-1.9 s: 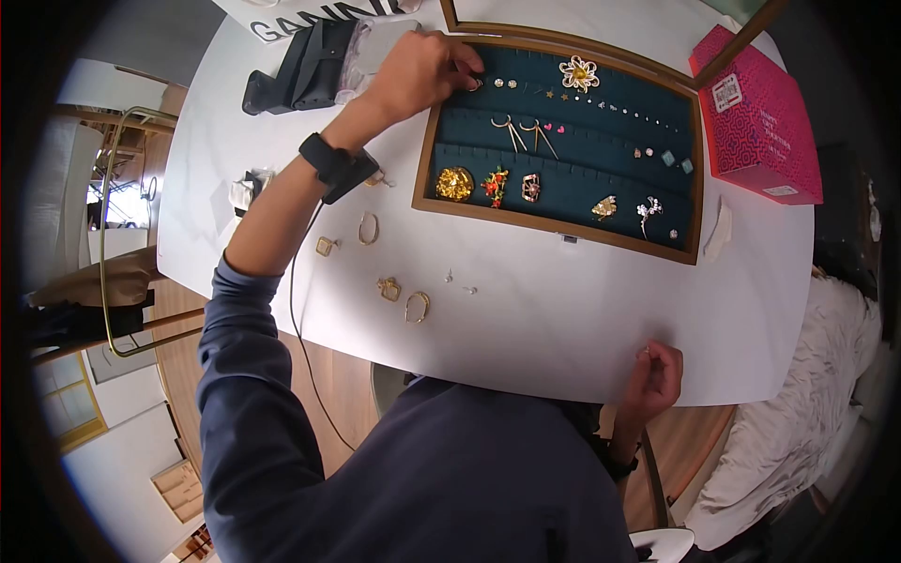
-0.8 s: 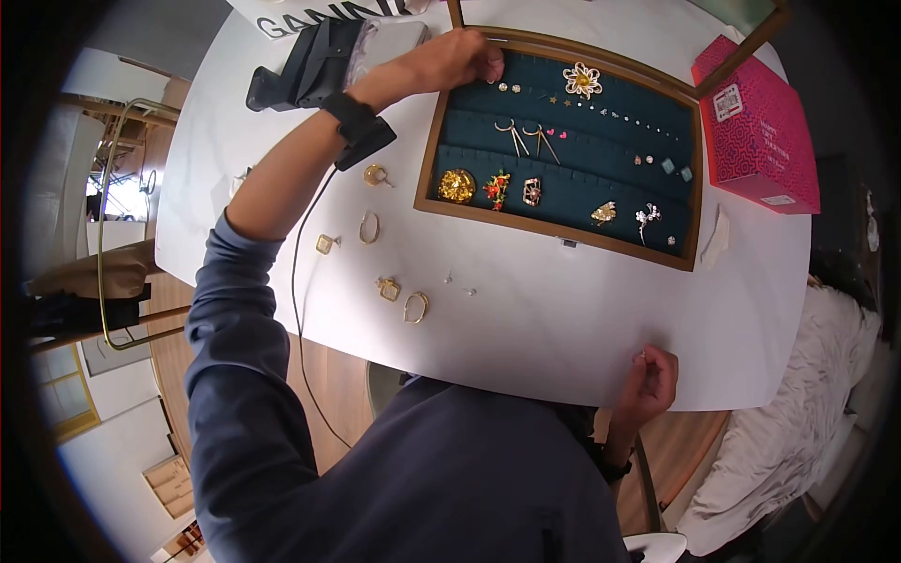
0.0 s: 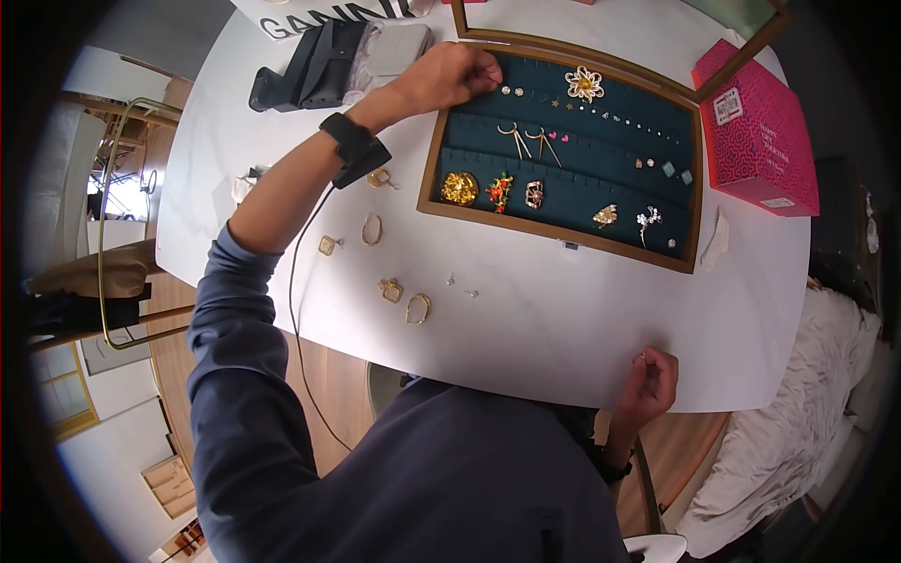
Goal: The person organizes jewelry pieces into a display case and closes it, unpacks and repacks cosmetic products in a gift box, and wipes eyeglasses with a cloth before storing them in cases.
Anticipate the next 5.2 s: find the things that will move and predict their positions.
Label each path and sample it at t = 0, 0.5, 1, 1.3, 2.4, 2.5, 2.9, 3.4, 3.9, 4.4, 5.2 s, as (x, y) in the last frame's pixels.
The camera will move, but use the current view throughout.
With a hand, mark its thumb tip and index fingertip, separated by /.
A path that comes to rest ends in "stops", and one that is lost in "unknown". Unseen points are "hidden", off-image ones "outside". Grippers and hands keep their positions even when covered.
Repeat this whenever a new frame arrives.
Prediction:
small crystal stud earring: hidden hidden hidden hidden hidden hidden (586, 187) (523, 194) hidden hidden hidden
left hand: (487, 84)/(493, 78) (481, 81)/(495, 77) (487, 76)/(497, 73) (492, 84)/(493, 80) (494, 72)/(496, 68) (481, 54)/(480, 51) (537, 163)/(557, 151) (516, 214)/(534, 198) (447, 64)/(455, 66) (463, 70)/(483, 77) (484, 71)/(487, 67)
right hand: (641, 360)/(644, 350) (642, 361)/(644, 350) (642, 360)/(645, 349) (641, 360)/(645, 349) (642, 360)/(645, 351) (650, 356)/(654, 348) (591, 202)/(599, 178) (526, 210)/(548, 185) (637, 310)/(640, 301) (669, 358)/(669, 354) (668, 359)/(667, 355)

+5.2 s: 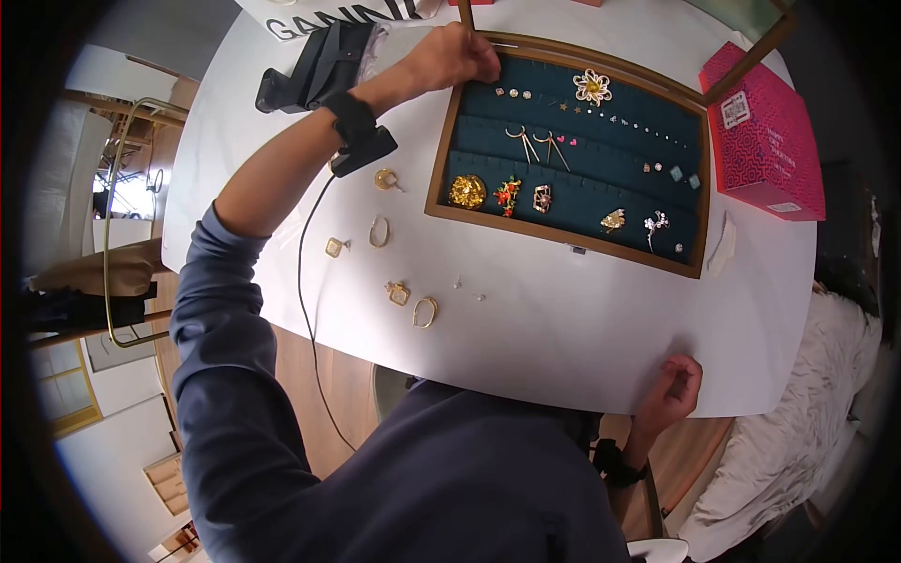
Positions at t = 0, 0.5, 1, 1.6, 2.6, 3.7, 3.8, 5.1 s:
left hand: (491, 73)/(495, 70) (488, 77)/(495, 72) (481, 79)/(490, 76) (484, 82)/(495, 78) (482, 80)/(484, 77) (474, 89)/(485, 87) (473, 90)/(483, 88) (480, 82)/(495, 79)

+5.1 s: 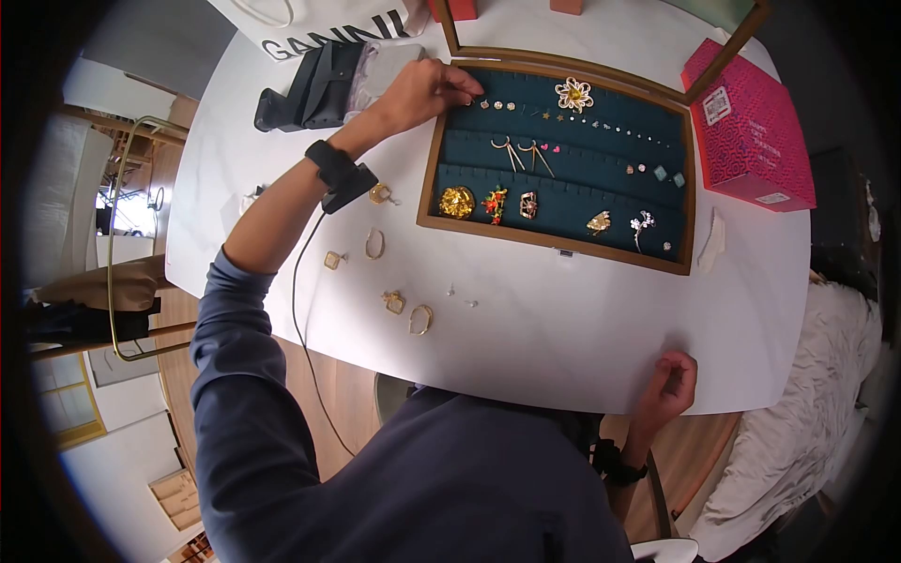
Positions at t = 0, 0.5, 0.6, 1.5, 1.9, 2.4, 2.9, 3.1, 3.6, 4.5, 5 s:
left hand: (465, 96)/(480, 92) (458, 91)/(475, 92) (464, 93)/(476, 90) (468, 99)/(472, 97) (470, 97)/(479, 91) (472, 89)/(477, 85) (470, 93)/(477, 95) (466, 94)/(477, 98) (475, 102)/(475, 98) (481, 92)/(483, 88) (484, 86)/(482, 84)

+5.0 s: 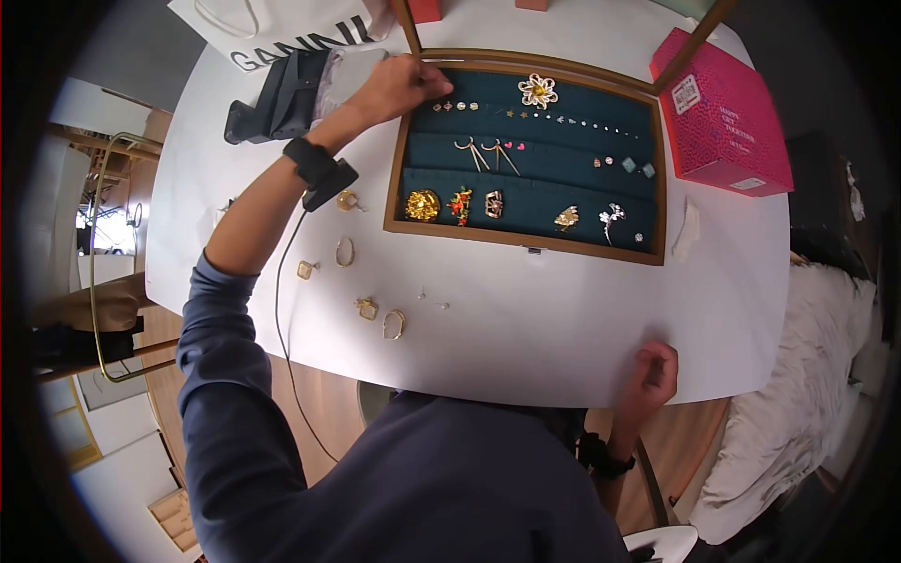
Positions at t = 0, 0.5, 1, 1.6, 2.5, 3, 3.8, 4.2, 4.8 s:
left hand: (447, 88)/(446, 85) (301, 73)/(303, 39) (314, 316)/(279, 256) (422, 355)/(399, 312) (406, 89)/(411, 86) (347, 108)/(351, 103) (455, 395)/(446, 382) (426, 341)/(429, 328) (285, 155)/(283, 151)
right hand: (647, 351)/(647, 347) (649, 348)/(647, 346) (648, 349)/(642, 340) (608, 349)/(615, 314) stops

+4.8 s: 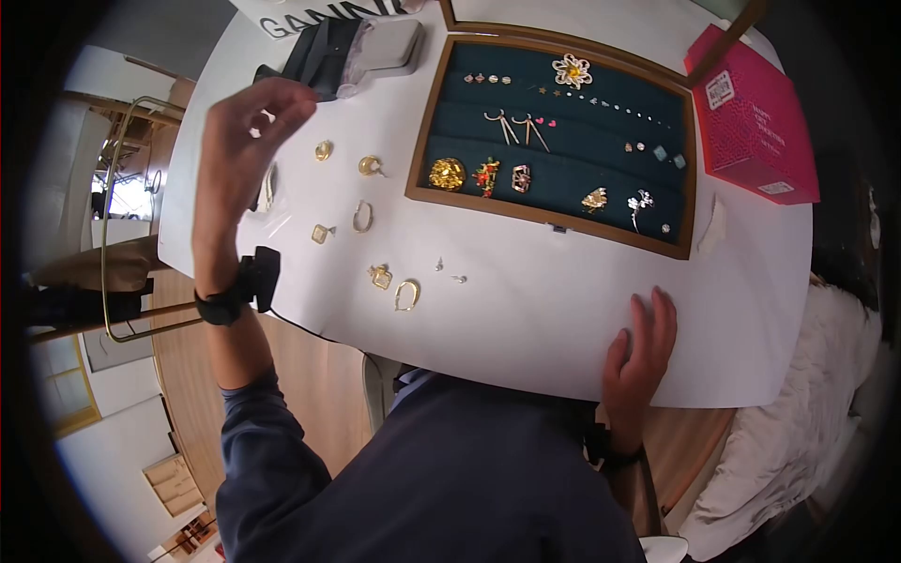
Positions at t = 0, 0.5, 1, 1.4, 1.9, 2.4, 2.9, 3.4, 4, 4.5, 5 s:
gold hoop earring with dangling bars: (503, 124) (503, 124) (503, 124) (503, 124) (503, 124) (505, 125) (483, 94) (486, 117) (483, 119) (482, 122) (476, 125)
left hand: (309, 108)/(308, 105) (289, 166)/(282, 165) (346, 237)/(338, 221) (351, 226)/(349, 215) (467, 104)/(478, 97) (487, 119)/(491, 111) (475, 86)/(470, 86) (475, 104)/(474, 100) (471, 113)/(494, 96) (475, 126)/(479, 107) (473, 128)/(480, 111)

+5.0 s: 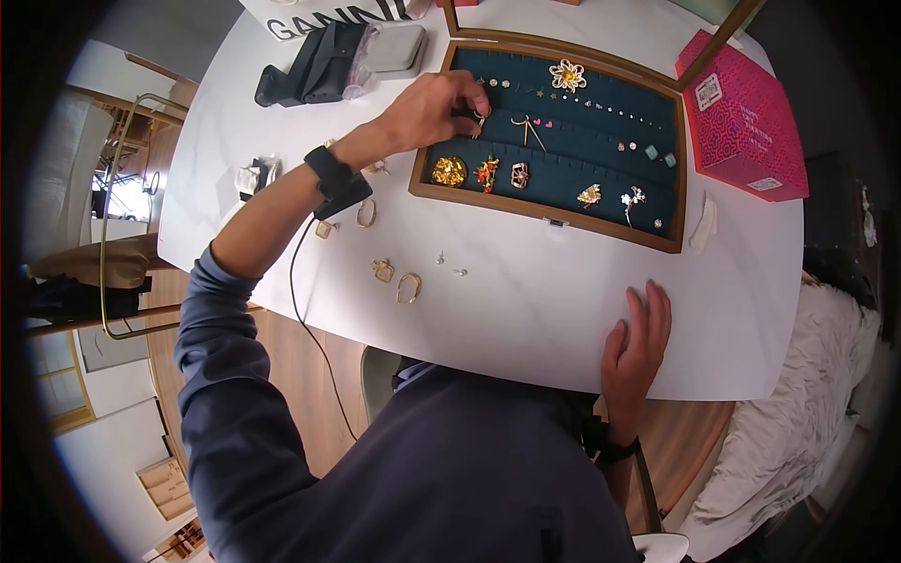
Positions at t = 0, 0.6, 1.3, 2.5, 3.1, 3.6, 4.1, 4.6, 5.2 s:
left hand: (474, 128)/(481, 112) (477, 133)/(491, 113) (513, 108)/(523, 96) (412, 93)/(426, 86) (413, 90)/(445, 93) (420, 99)/(451, 100) (417, 99)/(456, 98) (476, 108)/(492, 99) (483, 105)/(503, 93)

